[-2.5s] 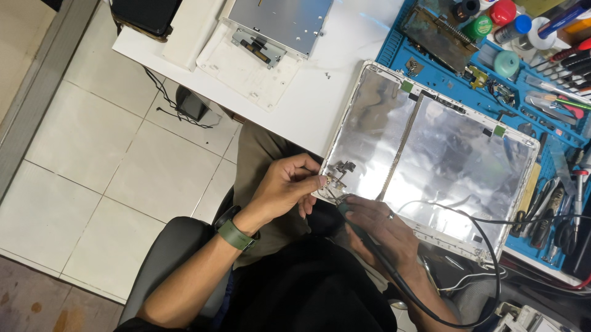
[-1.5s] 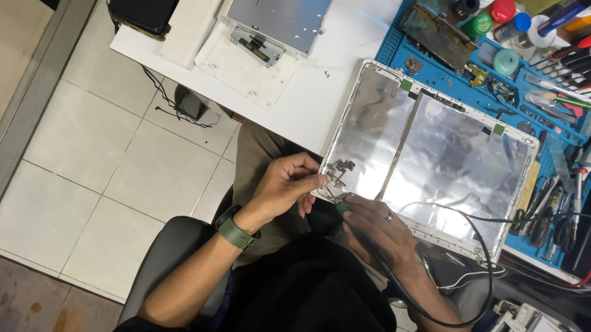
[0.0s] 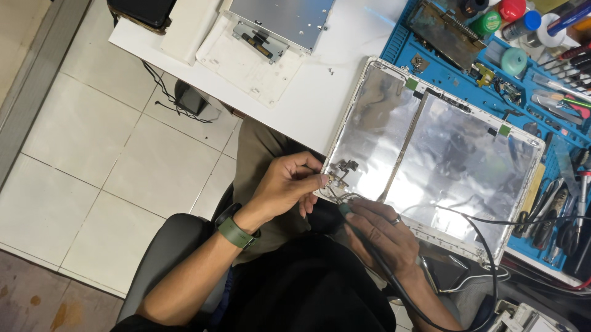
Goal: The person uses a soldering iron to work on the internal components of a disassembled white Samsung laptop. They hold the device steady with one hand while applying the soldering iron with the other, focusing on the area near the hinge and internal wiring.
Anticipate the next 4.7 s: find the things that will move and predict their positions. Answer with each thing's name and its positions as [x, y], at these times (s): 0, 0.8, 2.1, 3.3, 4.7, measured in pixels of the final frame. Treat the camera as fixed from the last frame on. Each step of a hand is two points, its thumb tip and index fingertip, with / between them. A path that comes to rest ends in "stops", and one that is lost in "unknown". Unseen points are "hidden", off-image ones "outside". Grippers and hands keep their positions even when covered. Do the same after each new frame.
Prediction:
left hand: [329, 179]/[324, 182] [329, 178]/[323, 182] [329, 177]/[318, 195] stops

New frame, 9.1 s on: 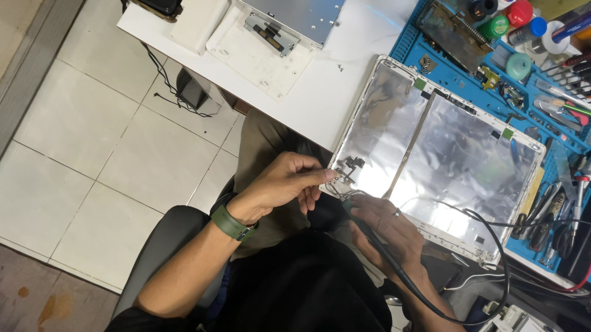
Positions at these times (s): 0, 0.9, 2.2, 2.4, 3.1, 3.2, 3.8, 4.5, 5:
soldering iron with green and black handle: [368, 232] [372, 230] [361, 237] [361, 237] [379, 230] [387, 216] [373, 229] stops
right hand: [348, 223]/[350, 212] [351, 222]/[354, 211] [348, 221]/[345, 217] [347, 228]/[342, 218] [359, 224]/[356, 212] [363, 219]/[362, 203] [358, 217]/[356, 208] [352, 218]/[350, 212] [357, 222]/[355, 213]

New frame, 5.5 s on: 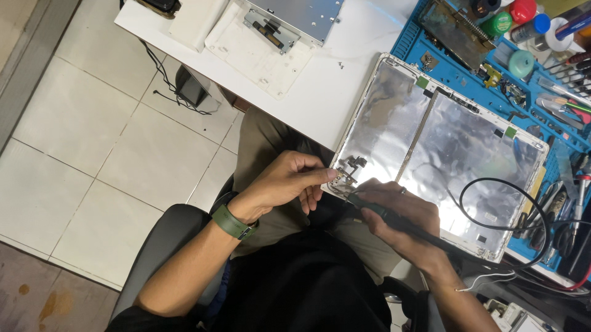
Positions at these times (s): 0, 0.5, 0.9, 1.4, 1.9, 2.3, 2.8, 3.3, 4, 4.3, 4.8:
soldering iron with green and black handle: [384, 214] [389, 202] [389, 230] [367, 238] [364, 239] [364, 240] [367, 236] [376, 233] [378, 233] [376, 233] [372, 235]
right hand: [362, 208]/[359, 196] [365, 202]/[363, 190] [369, 218]/[369, 208] [355, 217]/[359, 215] [354, 218]/[358, 216] [354, 218]/[358, 216] [352, 216]/[357, 211] [360, 216]/[360, 210] [362, 215]/[363, 208] [360, 214]/[361, 211] [356, 217]/[361, 212]

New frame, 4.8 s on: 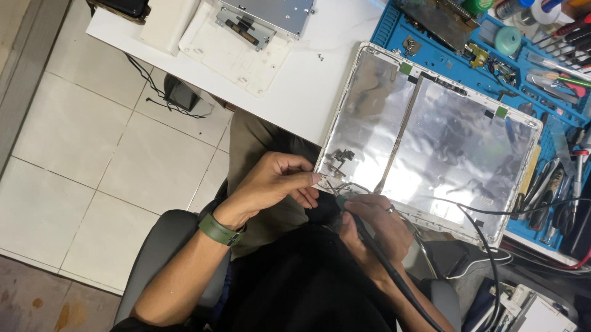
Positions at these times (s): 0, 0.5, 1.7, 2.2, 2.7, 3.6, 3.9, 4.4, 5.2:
soldering iron with green and black handle: [360, 229] [358, 230] [377, 210] [382, 189] [382, 180] [375, 188] [377, 186] [364, 198] [355, 226]
left hand: [322, 178]/[318, 188] [323, 178]/[319, 187] [326, 171]/[326, 172] [324, 166]/[326, 170] stops
right hand: [344, 211]/[348, 206] [340, 215]/[343, 211] [353, 205]/[350, 201] [357, 194]/[351, 185] [360, 189]/[354, 178] [354, 196]/[343, 186] [354, 195]/[343, 184] [343, 202]/[331, 193] [343, 209]/[333, 205]

